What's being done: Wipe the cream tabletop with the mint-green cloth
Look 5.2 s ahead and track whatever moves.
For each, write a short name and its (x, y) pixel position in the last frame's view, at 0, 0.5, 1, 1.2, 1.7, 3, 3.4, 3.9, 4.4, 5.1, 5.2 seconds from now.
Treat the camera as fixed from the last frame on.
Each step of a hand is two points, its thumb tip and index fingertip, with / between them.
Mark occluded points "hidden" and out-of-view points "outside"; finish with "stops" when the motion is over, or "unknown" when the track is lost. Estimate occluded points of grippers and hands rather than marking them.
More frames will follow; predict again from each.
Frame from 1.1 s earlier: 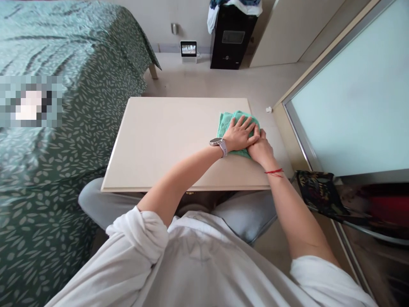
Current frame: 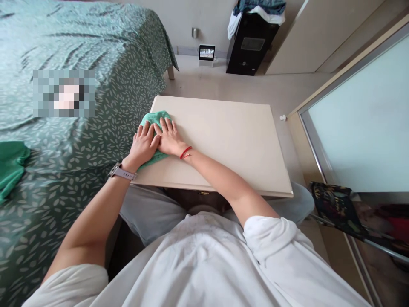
mint-green cloth: (155, 136) (185, 134) (259, 146) (260, 148) (185, 143) (262, 155) (239, 155) (150, 157) (168, 158) (265, 168) (263, 167)
left hand: (158, 135)/(156, 124) (201, 133)/(194, 122) (280, 154)/(277, 139) (275, 157)/(276, 144) (192, 144)/(193, 131) (283, 163)/(280, 147) (248, 162)/(251, 148) (159, 157)/(158, 142) (185, 157)/(178, 144) (290, 181)/(287, 162) (282, 180)/(281, 162)
right hand: (157, 138)/(155, 124) (196, 137)/(193, 123) (269, 154)/(274, 140) (268, 158)/(276, 146) (192, 146)/(196, 132) (271, 163)/(277, 149) (244, 162)/(252, 148) (158, 157)/(159, 141) (181, 161)/(179, 145) (275, 178)/(284, 165) (271, 177)/(280, 165)

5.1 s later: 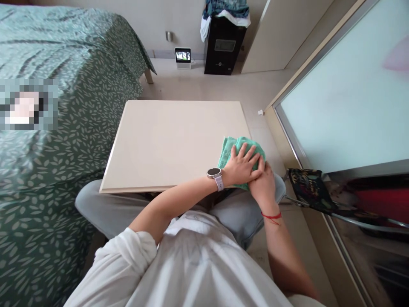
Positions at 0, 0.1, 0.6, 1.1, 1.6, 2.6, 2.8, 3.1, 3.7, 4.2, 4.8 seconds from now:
mint-green cloth: (242, 161) (239, 161) (156, 162) (123, 172) (158, 174) (235, 159) (231, 144) (225, 126) (177, 113) (136, 118) (164, 115)
left hand: (262, 171)/(259, 154) (255, 171)/(254, 154) (166, 165)/(165, 150) (115, 182)/(114, 164) (175, 188)/(170, 168) (253, 166)/(245, 147) (244, 145)/(239, 130) (235, 122)/(233, 114) (184, 105)/(183, 99) (140, 111)/(137, 105) (179, 109)/(169, 104)
right hand: (251, 169)/(258, 156) (247, 170)/(254, 157) (165, 167)/(167, 149) (116, 182)/(114, 163) (174, 186)/(169, 168) (243, 160)/(248, 148) (237, 143)/(241, 132) (232, 124)/(236, 114) (185, 106)/(186, 98) (137, 110)/(139, 102) (174, 113)/(171, 104)

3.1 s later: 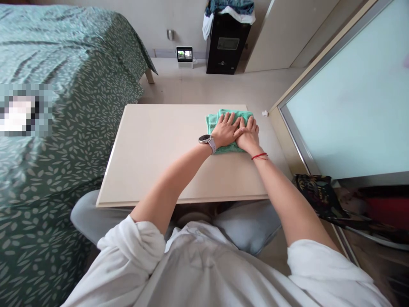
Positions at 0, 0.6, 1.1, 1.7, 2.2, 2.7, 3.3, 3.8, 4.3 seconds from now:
mint-green cloth: (229, 130) (179, 117) (136, 123) (165, 120) (220, 117) (210, 124) (137, 134) (165, 134) (234, 129)
left hand: (241, 128)/(239, 118) (187, 110)/(186, 102) (140, 116)/(137, 109) (181, 114)/(171, 108) (233, 117)/(229, 106) (216, 125)/(219, 116) (143, 130)/(138, 121) (178, 128)/(169, 120) (246, 129)/(245, 119)
right hand: (237, 129)/(241, 118) (188, 110)/(188, 101) (137, 115)/(139, 106) (176, 118)/(173, 108) (226, 117)/(228, 107) (215, 125)/(220, 116) (139, 134)/(135, 120) (174, 132)/(167, 120) (241, 130)/(243, 118)

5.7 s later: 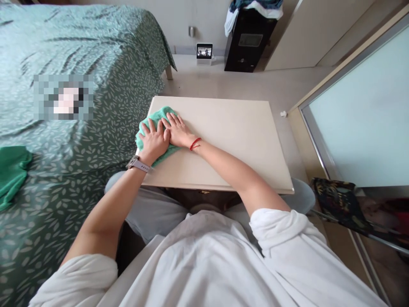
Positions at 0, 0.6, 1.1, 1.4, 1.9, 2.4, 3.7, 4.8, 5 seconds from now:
mint-green cloth: (158, 134) (230, 126) (256, 136) (227, 135) (162, 131) (158, 138) (223, 142) (177, 147) (214, 143)
left hand: (166, 131)/(160, 121) (243, 126)/(241, 115) (267, 138)/(269, 128) (232, 136)/(237, 126) (165, 128)/(165, 119) (171, 135)/(165, 125) (228, 144)/(233, 133) (191, 144)/(185, 132) (229, 143)/(224, 129)
right hand: (167, 130)/(162, 119) (239, 127)/(241, 115) (265, 139)/(272, 131) (232, 137)/(238, 127) (167, 129)/(169, 117) (172, 135)/(167, 123) (228, 144)/(236, 132) (190, 144)/(185, 131) (227, 143)/(225, 129)

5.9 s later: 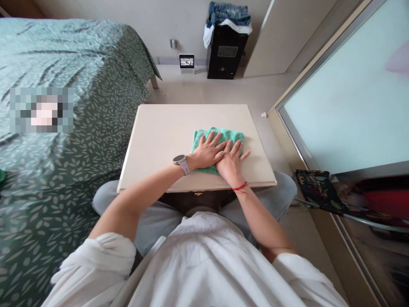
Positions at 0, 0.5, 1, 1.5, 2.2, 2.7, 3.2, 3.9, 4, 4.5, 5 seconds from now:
mint-green cloth: (217, 150) (142, 158) (160, 162) (233, 148) (221, 155) (146, 166) (145, 167) (247, 159) (250, 161) (227, 169) (141, 179)
left hand: (222, 153)/(227, 141) (152, 157)/(150, 144) (175, 159)/(166, 147) (247, 153)/(243, 137) (229, 161)/(231, 146) (147, 167)/(147, 153) (159, 168)/(153, 154) (266, 168)/(263, 151) (269, 172)/(268, 156) (241, 197)/(236, 166) (149, 192)/(137, 177)
right hand: (222, 152)/(229, 141) (153, 156)/(152, 141) (174, 159)/(168, 145) (242, 151)/(243, 138) (227, 159)/(233, 147) (148, 167)/(151, 149) (157, 169)/(157, 151) (255, 163)/(262, 152) (258, 167)/(265, 156) (229, 180)/(235, 165) (140, 189)/(136, 173)

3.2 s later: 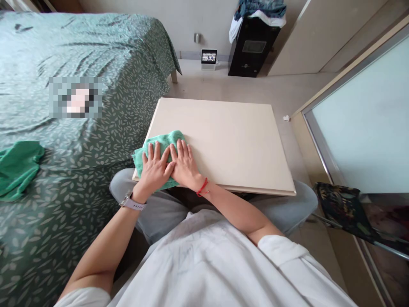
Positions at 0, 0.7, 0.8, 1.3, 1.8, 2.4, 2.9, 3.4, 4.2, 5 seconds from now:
mint-green cloth: (159, 159) (264, 162) (267, 165) (240, 171) (154, 169) (159, 128) (177, 112) (229, 114) (237, 124) (169, 123)
left hand: (172, 161)/(168, 147) (284, 175)/(283, 156) (288, 180)/(289, 162) (253, 201)/(251, 168) (161, 183)/(151, 167) (162, 119)/(158, 111) (189, 102)/(185, 98) (244, 101)/(238, 100) (247, 123)/(251, 115) (178, 118)/(175, 108)
right hand: (170, 162)/(172, 145) (272, 168)/(282, 158) (275, 172)/(284, 163) (241, 183)/(250, 167) (153, 178)/(150, 163) (157, 123)/(155, 111) (184, 108)/(184, 99) (236, 107)/(235, 103) (239, 122)/(248, 114) (174, 120)/(175, 108)

